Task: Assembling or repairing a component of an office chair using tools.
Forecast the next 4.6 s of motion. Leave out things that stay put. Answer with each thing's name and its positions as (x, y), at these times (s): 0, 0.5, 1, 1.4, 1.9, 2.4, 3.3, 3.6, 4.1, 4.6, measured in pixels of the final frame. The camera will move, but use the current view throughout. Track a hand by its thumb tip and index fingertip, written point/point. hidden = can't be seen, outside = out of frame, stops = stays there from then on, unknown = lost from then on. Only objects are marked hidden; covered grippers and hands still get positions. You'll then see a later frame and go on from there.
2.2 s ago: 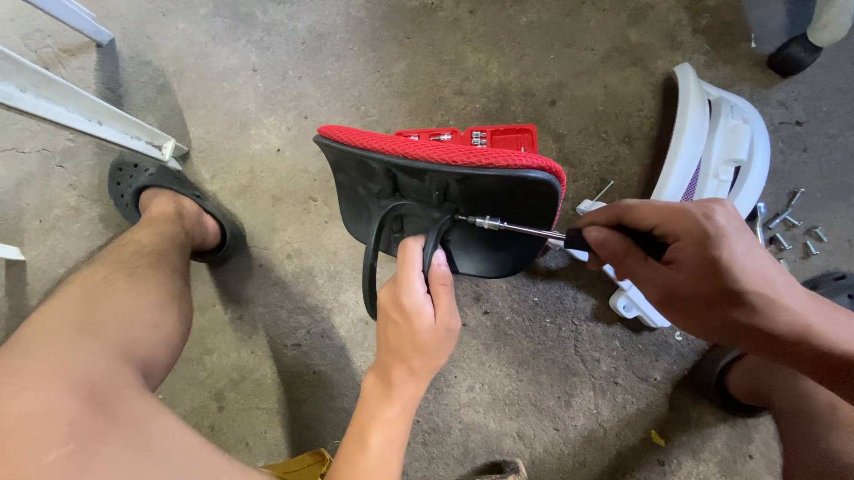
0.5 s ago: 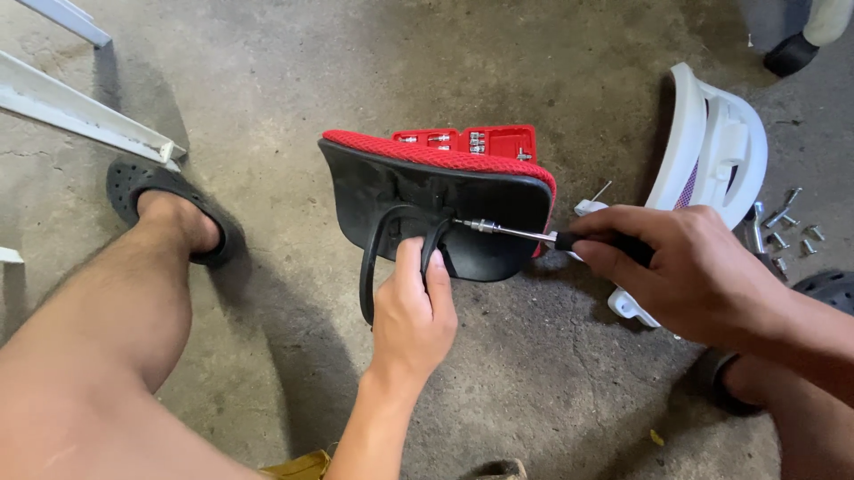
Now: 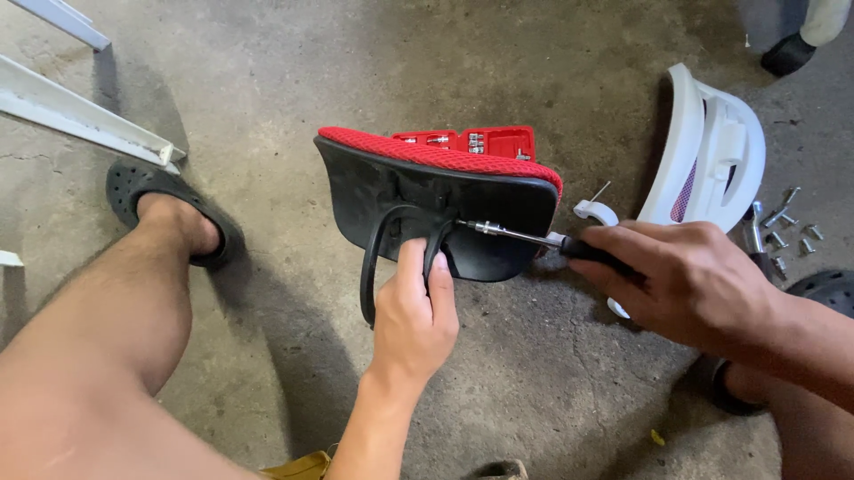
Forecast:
red and black chair headrest with bracket: (438, 209) (445, 210) (454, 210) (449, 226) (458, 224) (460, 215) (464, 228) (467, 228) stops
black-handled socket screwdriver: (560, 243) (562, 250) (568, 269) (557, 242) (564, 257) (569, 280) (565, 259) (566, 270) (568, 259) (568, 270)
left hand: (440, 258)/(439, 250) (441, 255)/(440, 247) (443, 262)/(446, 252) (444, 257)/(444, 260) (450, 257)/(446, 255) (452, 262)/(449, 258) (448, 257)/(448, 263) (450, 258)/(451, 270) (449, 256)/(451, 260) (444, 254)/(445, 273)
right hand: (584, 279)/(586, 244) (578, 284)/(598, 263) (582, 269)/(592, 287) (572, 266)/(573, 235) (579, 290)/(584, 255) (582, 290)/(585, 276) (567, 290)/(577, 248) (579, 293)/(573, 249) (585, 291)/(585, 255) (574, 282)/(566, 267)

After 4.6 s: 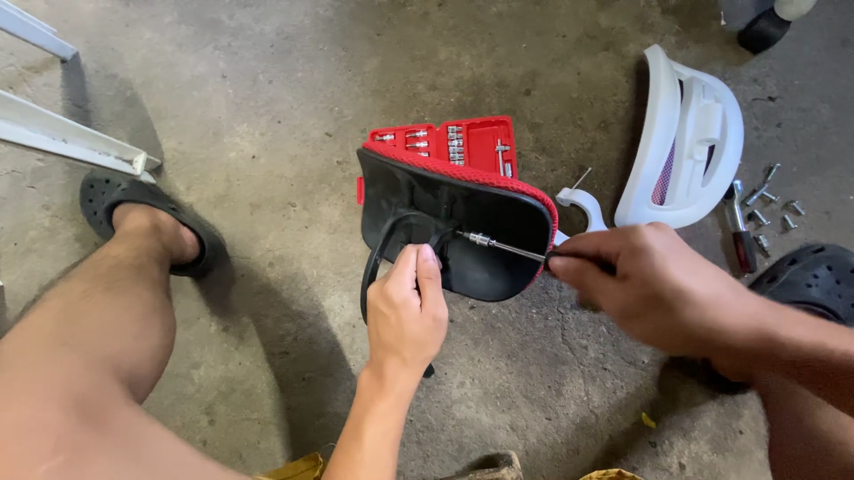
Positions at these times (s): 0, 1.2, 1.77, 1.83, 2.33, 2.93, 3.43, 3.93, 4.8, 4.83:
red and black chair headrest with bracket: (454, 223) (449, 208) (447, 218) (447, 217) (461, 233) (468, 242) (424, 225) (483, 246) (591, 319) (591, 317)
black-handled socket screwdriver: (550, 260) (548, 285) (543, 259) (543, 261) (548, 266) (553, 285) (574, 295) (605, 214) (655, 230) (656, 231)
left hand: (426, 251)/(429, 270) (430, 253)/(432, 257) (432, 249)/(435, 255) (433, 250)/(436, 255) (435, 248)/(437, 254) (451, 254)/(440, 264) (390, 237)/(389, 241) (470, 269)/(471, 265) (466, 310)/(464, 296) (467, 309)/(465, 297)
right hand: (555, 271)/(548, 257) (557, 281)/(552, 311) (551, 278)/(562, 259) (551, 271)/(565, 274) (552, 242)/(550, 299) (555, 282)/(545, 301) (578, 296)/(575, 328) (568, 244)/(595, 243) (635, 287)/(679, 264) (634, 287)/(675, 263)

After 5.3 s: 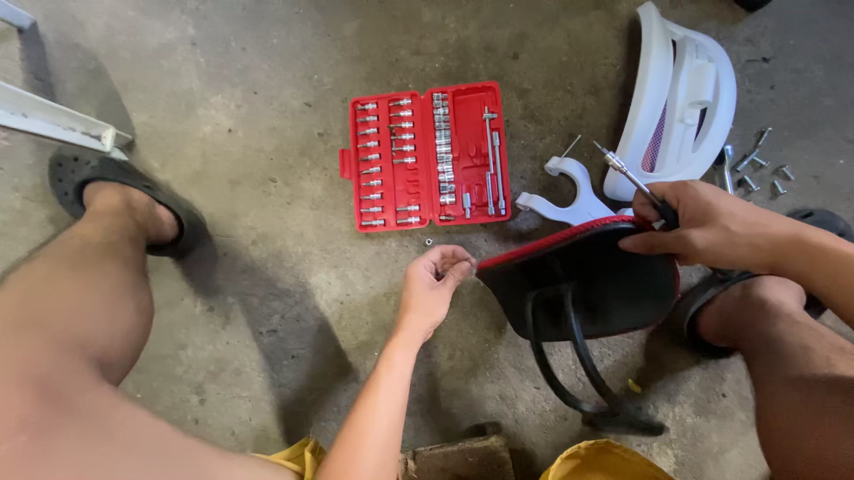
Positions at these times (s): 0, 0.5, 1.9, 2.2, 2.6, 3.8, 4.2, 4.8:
red and black chair headrest with bracket: (582, 283) (585, 276) (504, 191) (447, 219) (488, 236) (491, 218) (490, 219) (500, 189)
black-handled socket screwdriver: (653, 199) (657, 195) (651, 200) (625, 186) (588, 202) (587, 211) (586, 212) (606, 185)
left hand: (468, 267)/(466, 261) (455, 258)/(468, 256) (424, 219)/(427, 217) (427, 221)/(419, 217) (475, 253)/(468, 242) (488, 256)/(494, 245) (489, 257)/(495, 249) (489, 225)/(499, 216)
right hand: (615, 244)/(664, 228) (618, 238)/(665, 222) (638, 163)/(630, 165) (593, 197)/(579, 186) (549, 270)/(535, 194) (539, 248)/(558, 226) (540, 249)/(559, 223) (550, 208)/(575, 193)

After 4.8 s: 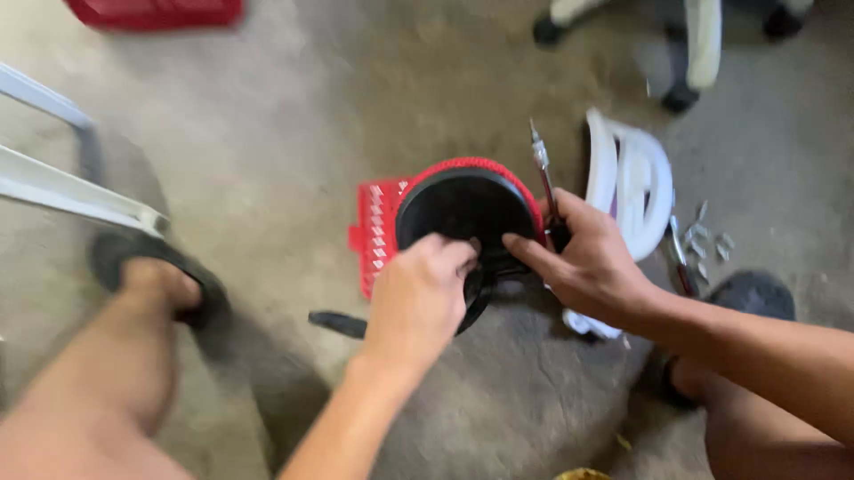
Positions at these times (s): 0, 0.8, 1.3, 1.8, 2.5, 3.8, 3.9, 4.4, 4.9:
red and black chair headrest with bracket: (470, 224) (500, 264) (495, 273) (491, 302) (456, 305) (449, 302) (450, 298) (475, 306) (482, 280)
black-handled socket screwdriver: (555, 219) (802, 329) (793, 349) (840, 382) (792, 376) (772, 365) (775, 354) (803, 364) (813, 351)
left hand: (462, 254)/(470, 246) (428, 355)/(471, 308) (439, 370)/(480, 351) (456, 412)/(473, 398) (408, 409)/(452, 383) (435, 378)/(440, 355) (442, 387)/(450, 361) (441, 412)/(477, 369) (463, 432)/(339, 404)
right hand: (512, 238)/(532, 226) (604, 323)/(668, 316) (598, 334)/(660, 342) (613, 353)/(686, 370) (580, 349)/(653, 362) (565, 344)/(638, 351) (571, 340)/(645, 347) (588, 336)/(667, 351) (599, 317)/(674, 309)

